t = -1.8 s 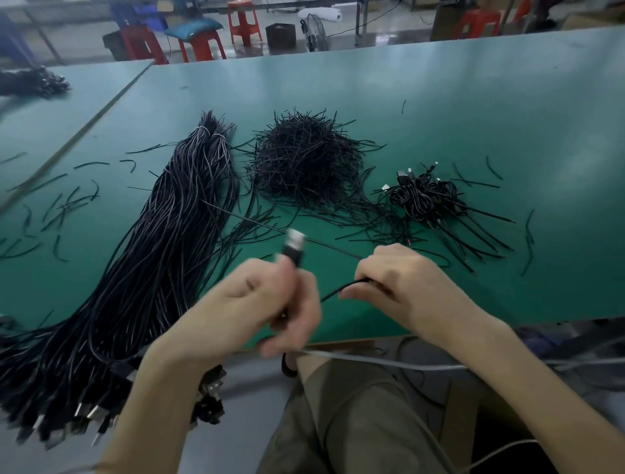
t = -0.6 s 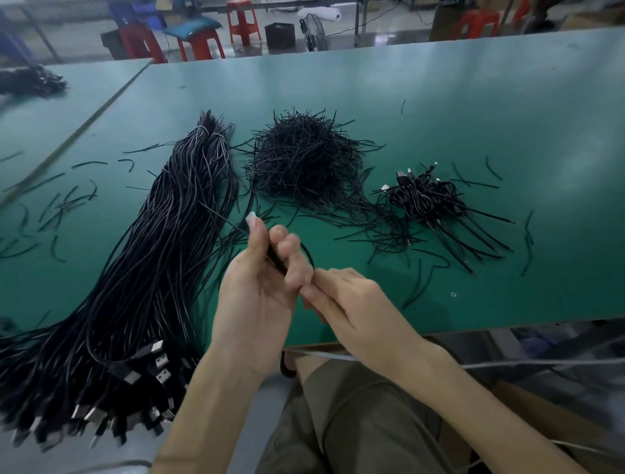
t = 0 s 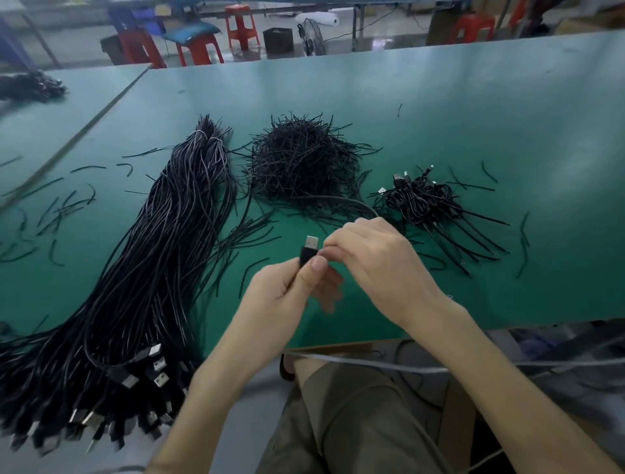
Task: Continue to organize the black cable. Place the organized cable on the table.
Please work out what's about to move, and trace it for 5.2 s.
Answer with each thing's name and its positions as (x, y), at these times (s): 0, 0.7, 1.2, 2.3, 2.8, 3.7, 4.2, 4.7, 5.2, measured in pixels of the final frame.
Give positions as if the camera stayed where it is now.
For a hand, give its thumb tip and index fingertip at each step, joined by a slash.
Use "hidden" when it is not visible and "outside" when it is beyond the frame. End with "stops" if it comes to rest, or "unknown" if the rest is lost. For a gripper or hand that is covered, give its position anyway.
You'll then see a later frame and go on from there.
black USB cable: (311, 256) (283, 262) (289, 254) (289, 257) (289, 285) (304, 294) (267, 253) stops
left hand: (319, 258)/(336, 290) (263, 234)/(272, 280) (294, 246)/(322, 263) (295, 254)/(319, 267) (298, 288)/(279, 275) (303, 292)/(303, 313) (251, 257)/(258, 288) (251, 261)/(266, 289) (257, 260)/(272, 288)
right hand: (329, 241)/(336, 247) (316, 258)/(344, 261) (306, 242)/(304, 262) (296, 285)/(290, 240) (312, 295)/(295, 273) (335, 291)/(317, 297) (343, 239)/(350, 219) (345, 225)/(341, 228) (345, 225)/(343, 220)

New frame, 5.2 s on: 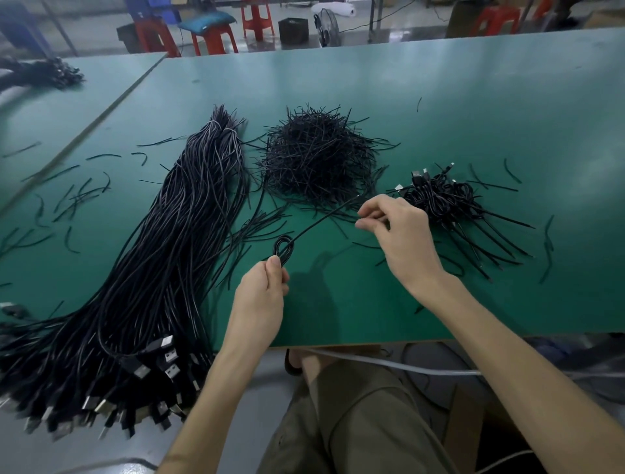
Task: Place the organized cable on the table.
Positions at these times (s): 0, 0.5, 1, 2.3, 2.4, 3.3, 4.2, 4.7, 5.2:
black USB cable: (282, 250) (311, 255) (319, 262) (303, 275) (308, 275) (328, 268) (325, 275) (334, 274) (336, 263)
black twist tie: (350, 218) (316, 261) hidden (311, 280) (315, 280) (333, 269) hidden hidden hidden
left hand: (271, 254)/(284, 283) (297, 263)/(307, 295) (299, 258)/(319, 301) (297, 262)/(283, 309) (297, 259)/(301, 313) (318, 264)/(311, 254) (325, 256)/(310, 270) (317, 259)/(321, 261) (319, 267)/(334, 266)
right hand: (361, 222)/(360, 217) (310, 260)/(324, 249) (304, 267)/(334, 264) (315, 279)/(319, 287) (320, 279)/(326, 290) (330, 272)/(334, 281) (330, 277)/(342, 296) (339, 277)/(340, 289) (343, 267)/(343, 277)

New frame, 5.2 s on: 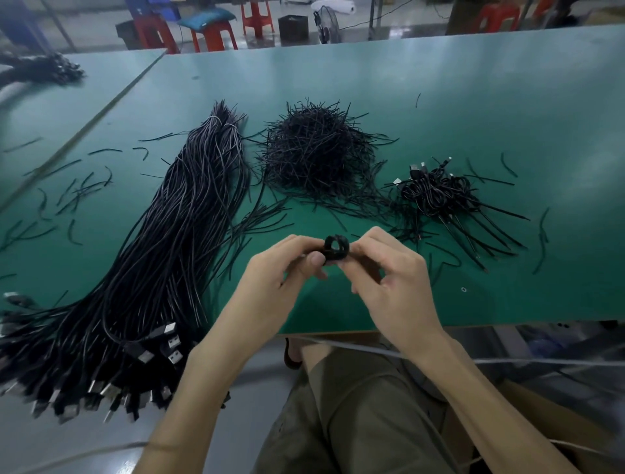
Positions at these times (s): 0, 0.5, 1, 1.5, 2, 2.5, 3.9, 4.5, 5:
black USB cable: (335, 248) (334, 253) (380, 192) (426, 176) (432, 178) (432, 178) hidden hidden hidden
black USB cable: hidden hidden hidden hidden hidden (287, 285) (285, 292) (320, 282) (285, 276)
left hand: (319, 254)/(333, 253) (320, 247)/(323, 256) (247, 218)/(252, 222) (231, 225)/(207, 222) (229, 226)/(213, 239) (310, 241)/(307, 258) (243, 202)/(234, 258) (332, 284)/(347, 295) (229, 199)/(248, 249)
right hand: (342, 255)/(342, 265) (347, 260)/(354, 250) (392, 200)/(393, 190) (425, 183)/(440, 169) (370, 222)/(367, 205) (311, 252)/(291, 207) (308, 288)/(326, 321) (319, 246)/(349, 297) (308, 270)/(339, 313)

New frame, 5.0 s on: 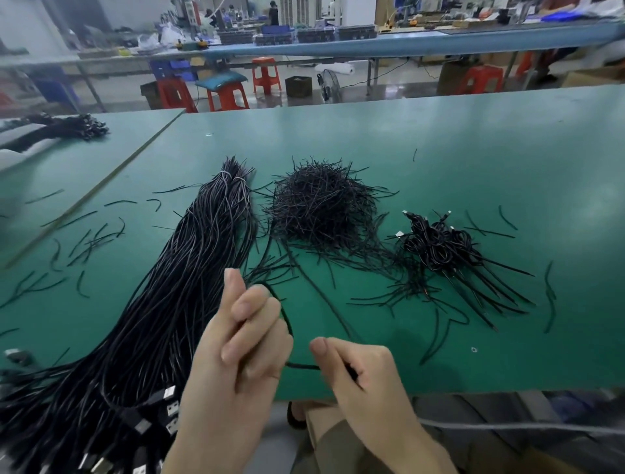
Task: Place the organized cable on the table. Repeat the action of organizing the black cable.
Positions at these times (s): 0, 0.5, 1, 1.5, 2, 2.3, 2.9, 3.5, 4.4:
black USB cable: (289, 347) (308, 328) (303, 316) (302, 305) (320, 286) (313, 288) (315, 264) (309, 261) (314, 241)
left hand: (237, 271)/(253, 324) (317, 328)/(345, 348) (307, 313)/(330, 305) (261, 253)/(273, 274) (331, 288)/(313, 319) (309, 266)/(337, 271) (300, 222)/(309, 239) (282, 226)/(295, 237) (317, 241)/(323, 259)
right hand: (312, 339)/(344, 383) (327, 284)/(358, 335) (325, 286)/(313, 330) (319, 299)/(348, 344) (326, 256)/(354, 293) (326, 252)/(312, 287) (315, 274)/(322, 283) (326, 263)/(333, 241) (322, 273)/(323, 234)

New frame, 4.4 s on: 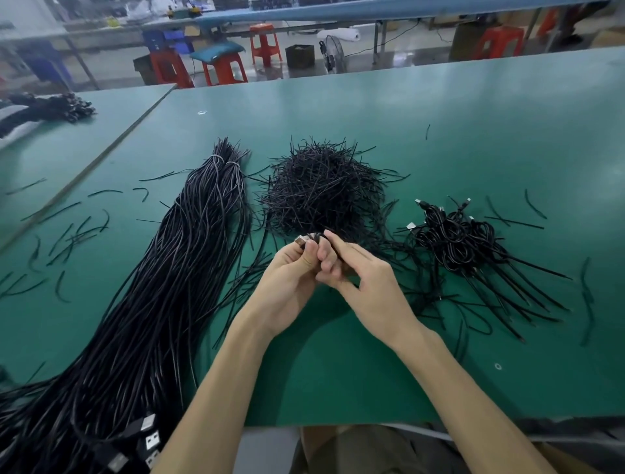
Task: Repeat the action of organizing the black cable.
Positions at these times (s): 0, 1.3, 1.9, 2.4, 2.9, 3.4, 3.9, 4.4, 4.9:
black USB cable: (313, 239) (344, 255) (319, 234) (294, 223) (297, 223) (298, 223) (300, 222) (335, 237) (334, 249)
black twist tie: hidden hidden hidden hidden hidden (325, 284) (332, 270) (334, 255) hidden
left hand: (317, 240)/(324, 261) (338, 251)/(345, 266) (315, 240)/(310, 263) (286, 231)/(297, 255) (286, 231)/(296, 256) (288, 230)/(297, 255) (289, 230)/(297, 257) (323, 242)/(323, 268) (322, 244)/(328, 277)
right hand: (323, 274)/(325, 229) (357, 263)/(345, 263) (343, 255)/(351, 226) (339, 269)/(354, 275) (341, 268)/(355, 272) (338, 277)/(352, 280) (344, 270)/(353, 277) (338, 254)/(341, 255) (320, 267)/(332, 222)

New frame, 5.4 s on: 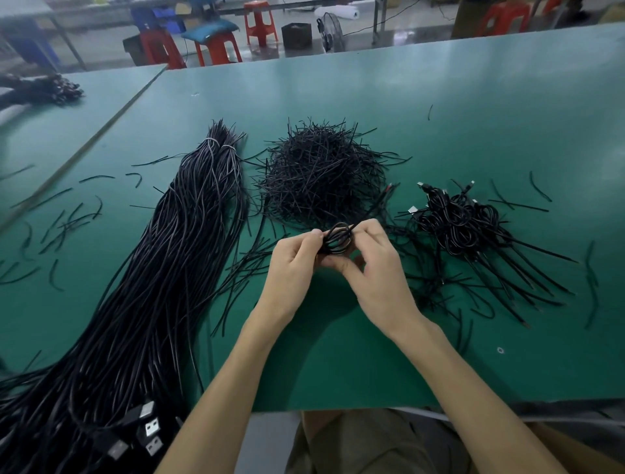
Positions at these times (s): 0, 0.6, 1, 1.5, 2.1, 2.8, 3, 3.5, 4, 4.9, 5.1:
black USB cable: (336, 239) (338, 232) (341, 233) (339, 250) (354, 226) (358, 223) (350, 223) (342, 237) (325, 262) (333, 231) (387, 189)
left hand: (316, 230)/(338, 257) (319, 219)/(332, 256) (324, 232)/(336, 224) (323, 252)/(349, 200) (345, 240)/(336, 232) (340, 243)/(353, 215) (331, 241)/(348, 226) (343, 236)/(346, 223) (330, 223)/(328, 243) (299, 217)/(307, 215) (277, 214)/(288, 208)
right hand: (325, 255)/(327, 247) (343, 244)/(348, 252) (356, 235)/(357, 243) (359, 241)/(354, 248) (361, 236)/(355, 234) (378, 245)/(368, 241) (374, 247)/(354, 234) (368, 252)/(358, 252) (358, 253)/(346, 258) (343, 237)/(342, 225) (386, 190)/(387, 196)

